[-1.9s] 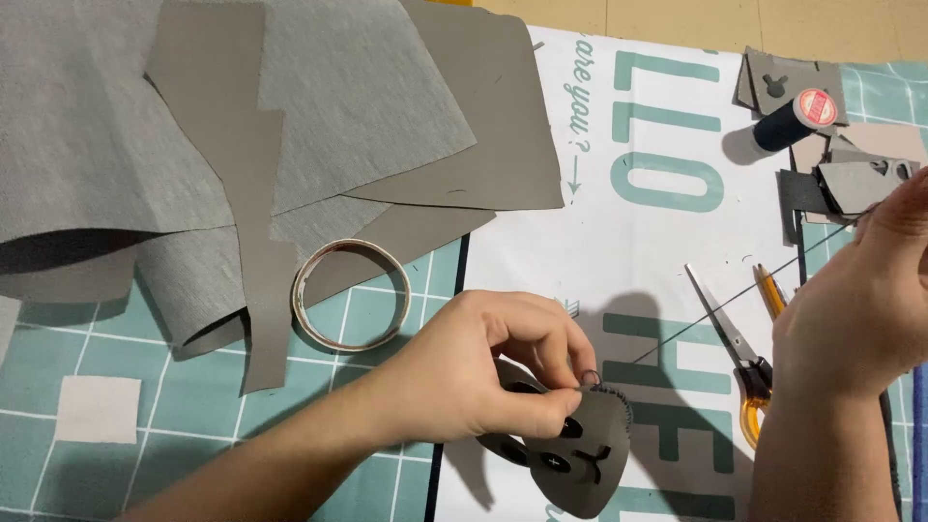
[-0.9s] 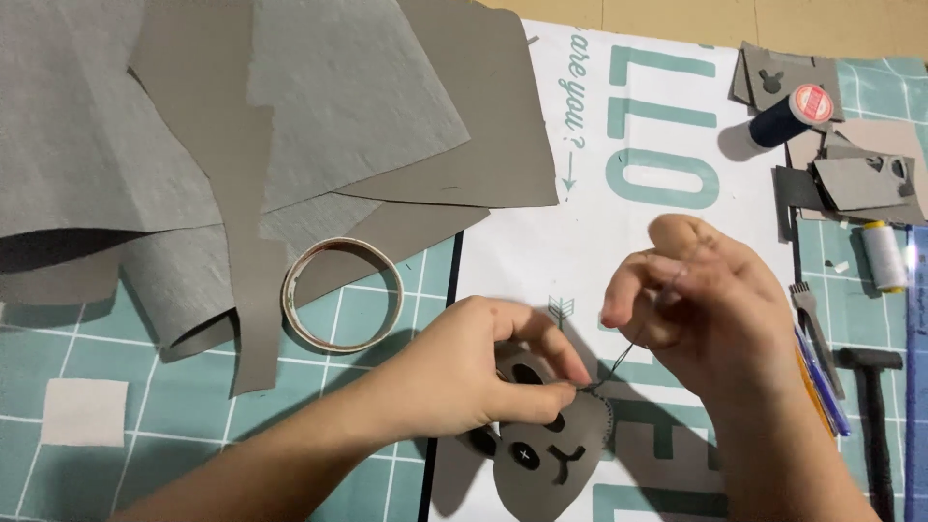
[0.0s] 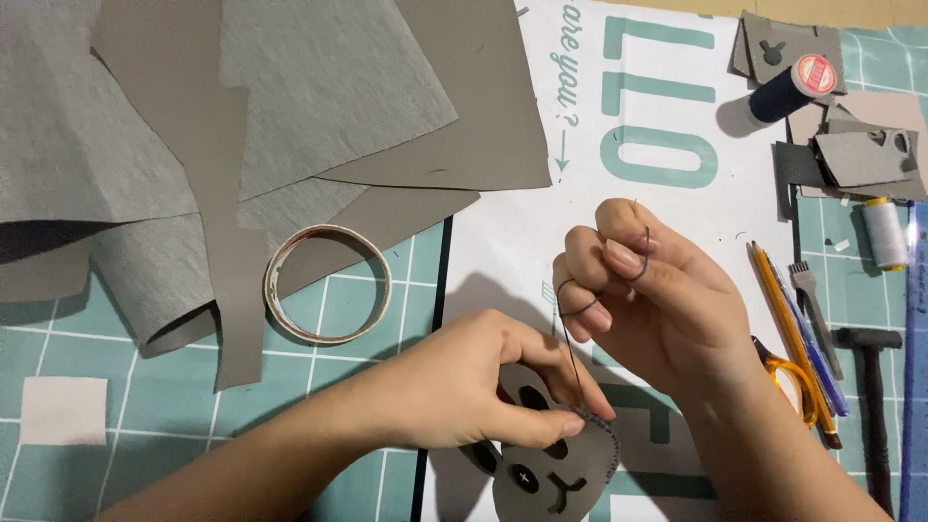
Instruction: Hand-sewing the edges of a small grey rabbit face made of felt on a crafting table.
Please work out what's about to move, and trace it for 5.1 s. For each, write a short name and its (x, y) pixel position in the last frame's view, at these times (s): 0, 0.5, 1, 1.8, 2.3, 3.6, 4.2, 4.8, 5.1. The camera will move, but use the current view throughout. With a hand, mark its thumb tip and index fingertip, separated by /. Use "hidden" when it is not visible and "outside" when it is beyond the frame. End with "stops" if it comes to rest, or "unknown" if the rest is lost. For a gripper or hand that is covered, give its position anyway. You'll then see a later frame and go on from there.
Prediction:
grey felt rabbit face: (548, 461) (551, 461) (555, 461) (516, 356) (509, 274) (480, 309) (490, 303) (495, 326) (505, 340)
sewing needle with dark thread: (566, 316) (572, 299) (583, 283) (543, 277) (559, 262) (653, 213) (539, 239) (550, 255) (565, 282)
left hand: (579, 426)/(601, 419) (577, 424)/(581, 413) (575, 418)/(579, 409) (531, 291)/(518, 306) (522, 275)/(507, 225) (500, 264)/(509, 250) (508, 274)/(506, 249) (527, 284)/(531, 275) (535, 299)/(533, 293)
right hand: (610, 260)/(642, 269) (620, 247)/(653, 255) (628, 222)/(662, 241) (591, 249)/(603, 270) (562, 260)/(624, 253) (743, 147)/(735, 126) (545, 266)/(541, 255) (590, 263)/(567, 216) (580, 271)/(576, 290)

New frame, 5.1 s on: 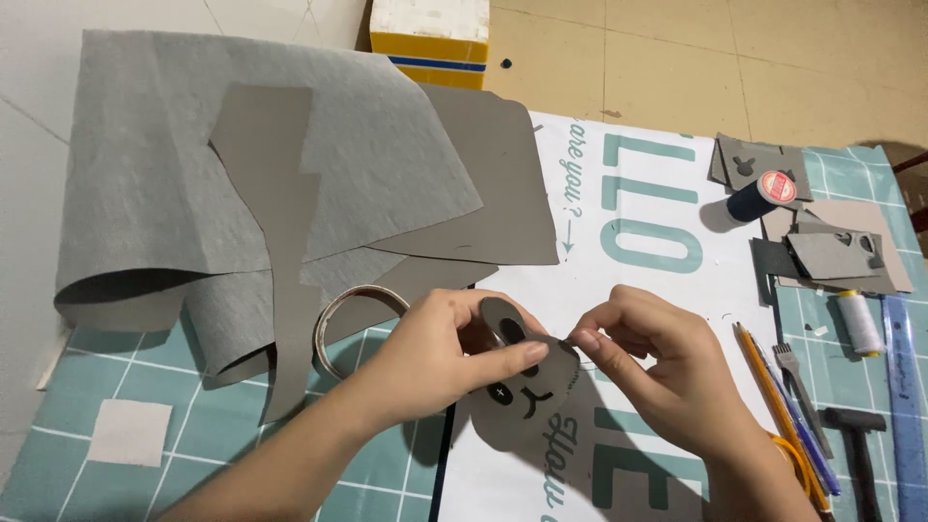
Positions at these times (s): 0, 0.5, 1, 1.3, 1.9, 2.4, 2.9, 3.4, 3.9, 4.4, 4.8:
grey felt rabbit face: (519, 386) (515, 404) (542, 375) (546, 343) (546, 350) (527, 398) (518, 429) (513, 391) (512, 383) (508, 366) (510, 362)
sewing needle with dark thread: (570, 342) (564, 351) (607, 367) (611, 413) (607, 415) (608, 402) (576, 385) (575, 348) (564, 333) (554, 320) (557, 317)
left hand: (545, 352)/(543, 348) (549, 371)/(557, 370) (536, 341)/(557, 363) (527, 361)/(558, 383) (540, 357)/(555, 392) (554, 379)/(560, 388) (554, 391)/(550, 388) (539, 347)/(527, 357) (538, 339)/(529, 347) (528, 317)/(527, 325) (530, 318)/(526, 322)
right hand: (582, 333)/(579, 349) (577, 341)/(575, 353) (664, 348)/(659, 365) (656, 353)/(626, 395) (656, 347)/(623, 401) (638, 342)/(614, 379) (578, 367)/(579, 382) (561, 351)/(556, 350) (583, 365)/(551, 340) (550, 337)/(539, 324) (562, 317)/(536, 303)

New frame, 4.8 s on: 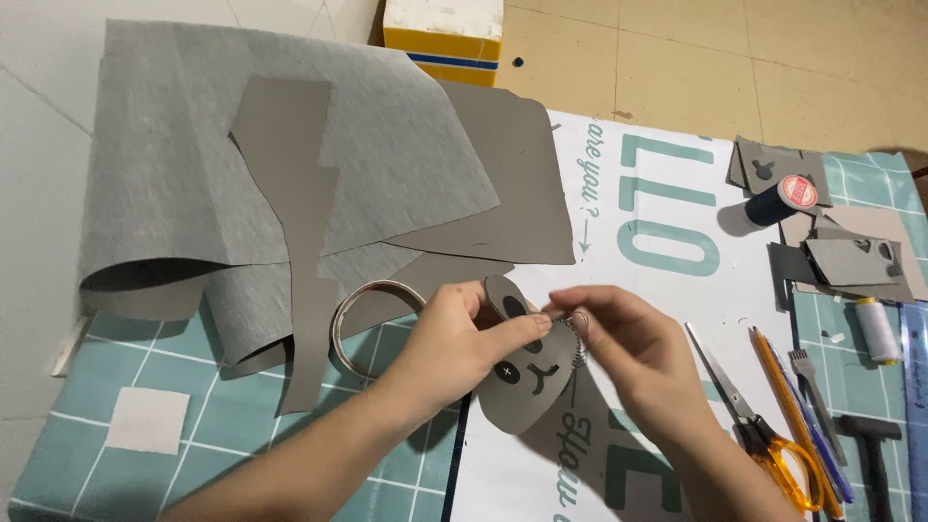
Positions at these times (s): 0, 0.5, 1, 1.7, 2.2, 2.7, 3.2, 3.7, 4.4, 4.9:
grey felt rabbit face: (526, 362) (528, 359) (525, 370) (537, 336) (538, 343) (529, 356) (525, 366) (540, 344) (541, 344) (530, 334)
sewing needle with dark thread: (574, 319) (582, 354) (574, 409) (572, 416) (565, 423) (554, 436) (549, 441) (562, 429) (562, 427) (582, 375)
left hand: (548, 319)/(544, 324) (556, 341)/(540, 316) (547, 333)/(540, 322) (547, 306)/(531, 277) (546, 319)/(534, 297) (557, 342)/(542, 325) (551, 346)/(547, 335) (541, 283)/(516, 324) (540, 275)/(535, 316) (546, 318)/(525, 310)
right hand: (580, 319)/(553, 305) (578, 322)/(575, 321) (579, 366)/(562, 308) (583, 306)/(575, 294) (568, 318)/(566, 312) (556, 321)/(559, 328) (567, 311)/(556, 317) (577, 299)/(576, 310) (578, 298)/(573, 311) (574, 340)/(566, 325)

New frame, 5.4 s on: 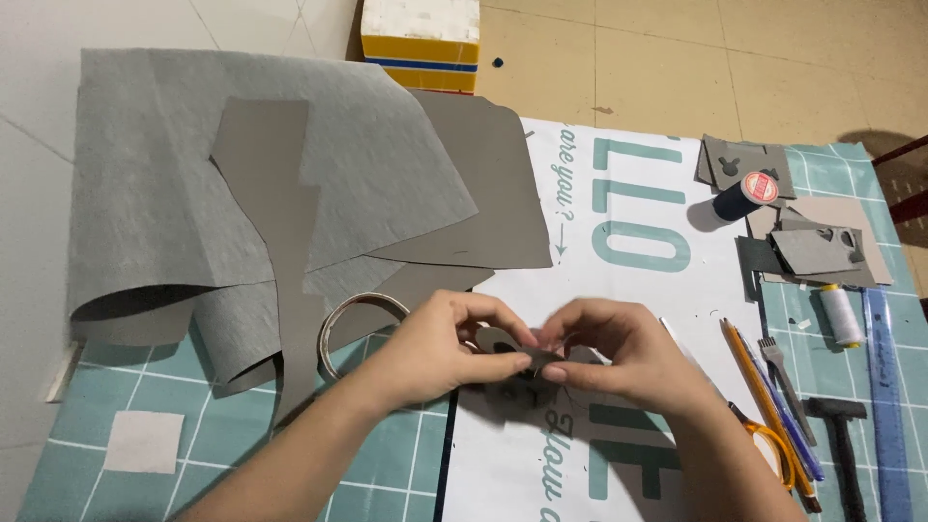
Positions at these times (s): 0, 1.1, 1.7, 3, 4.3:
grey felt rabbit face: (519, 360) (510, 394) (502, 398) (514, 427) (527, 396)
sewing needle with dark thread: hidden (551, 320) (575, 321) (554, 310) (560, 347)
left hand: (527, 367)/(531, 338) (532, 354)/(524, 362) (528, 358)/(513, 368) (533, 386)/(515, 386) (537, 361)/(530, 363)
right hand: (548, 378)/(541, 347) (565, 316)/(555, 317) (617, 286)/(620, 272) (565, 317)/(557, 301) (576, 334)/(556, 282)

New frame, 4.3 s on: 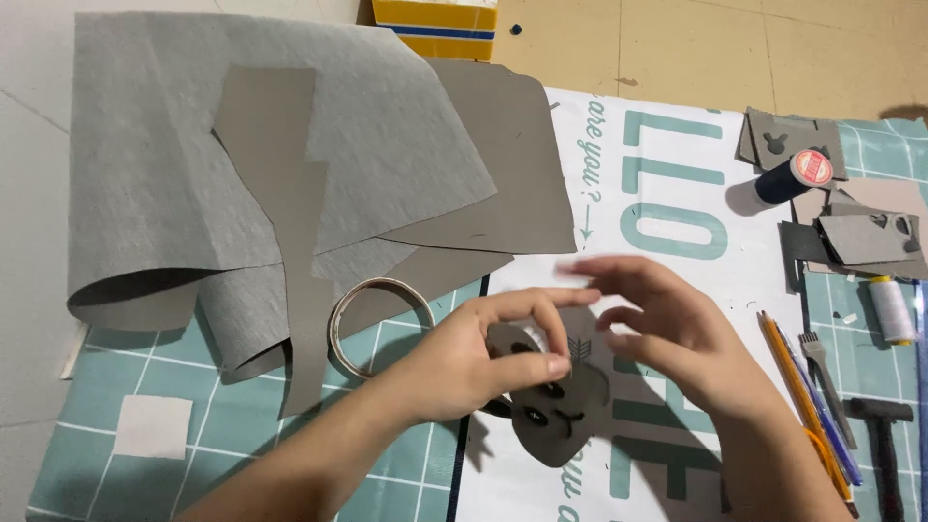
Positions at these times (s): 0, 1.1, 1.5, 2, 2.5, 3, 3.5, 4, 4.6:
grey felt rabbit face: (552, 402) (528, 388) (519, 379) (539, 427) (551, 451) (552, 453) (550, 447) (542, 462) (533, 418)
sewing needle with dark thread: (592, 348) (550, 304) (550, 312) (601, 343) (659, 341) (691, 333) (711, 348) (721, 359) (580, 349)
left hand: (565, 363)/(557, 364) (542, 341)/(535, 347) (546, 344)/(528, 348) (564, 388)/(550, 394) (572, 424)/(553, 420) (563, 429)/(543, 425) (564, 424)/(540, 417) (562, 419)/(552, 412) (555, 376)/(574, 341)
right hand: (605, 329)/(583, 271) (556, 349)/(558, 351) (591, 342)/(585, 376) (646, 281)/(645, 275) (727, 244)/(771, 244) (791, 240)/(847, 232) (899, 243)/(913, 252) (915, 259)/(906, 276) (592, 363)/(588, 370)

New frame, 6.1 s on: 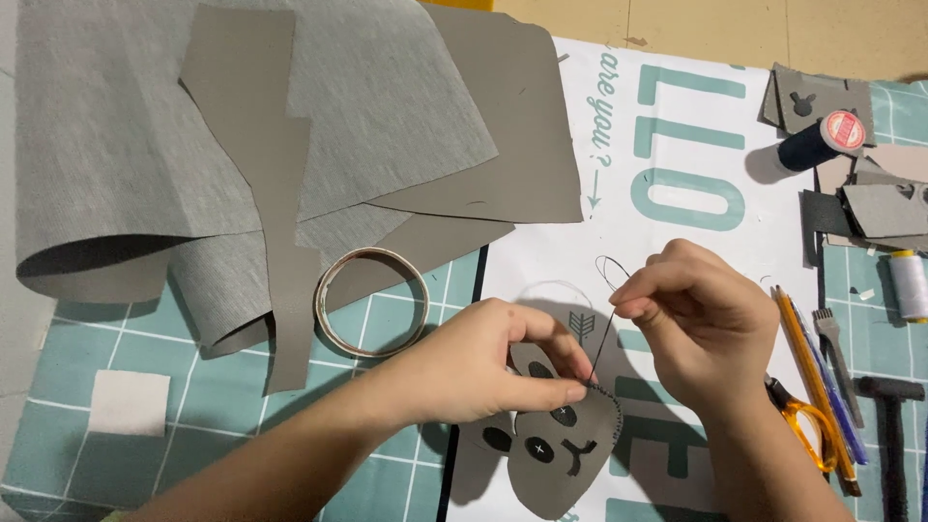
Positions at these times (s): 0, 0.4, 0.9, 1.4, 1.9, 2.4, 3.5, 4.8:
grey felt rabbit face: (558, 439) (560, 441) (556, 436) (535, 373) (529, 350) (530, 329) (536, 372) (569, 356)
sewing needle with dark thread: (610, 313) (613, 312) (613, 296) (571, 285) (562, 273) (547, 255) (547, 287) (575, 282)
left hand: (580, 390)/(586, 384) (582, 395)/(589, 389) (580, 394)/(592, 389) (563, 314)/(553, 321) (558, 301)/(555, 299) (552, 287)/(545, 268) (567, 339)/(559, 338) (594, 354)/(601, 352)
right hand: (621, 296)/(622, 300) (622, 291)/(625, 299) (623, 275)/(629, 286) (593, 324)/(599, 334) (582, 328)/(587, 339) (582, 318)/(587, 328) (574, 309)/(565, 317) (594, 314)/(588, 338)

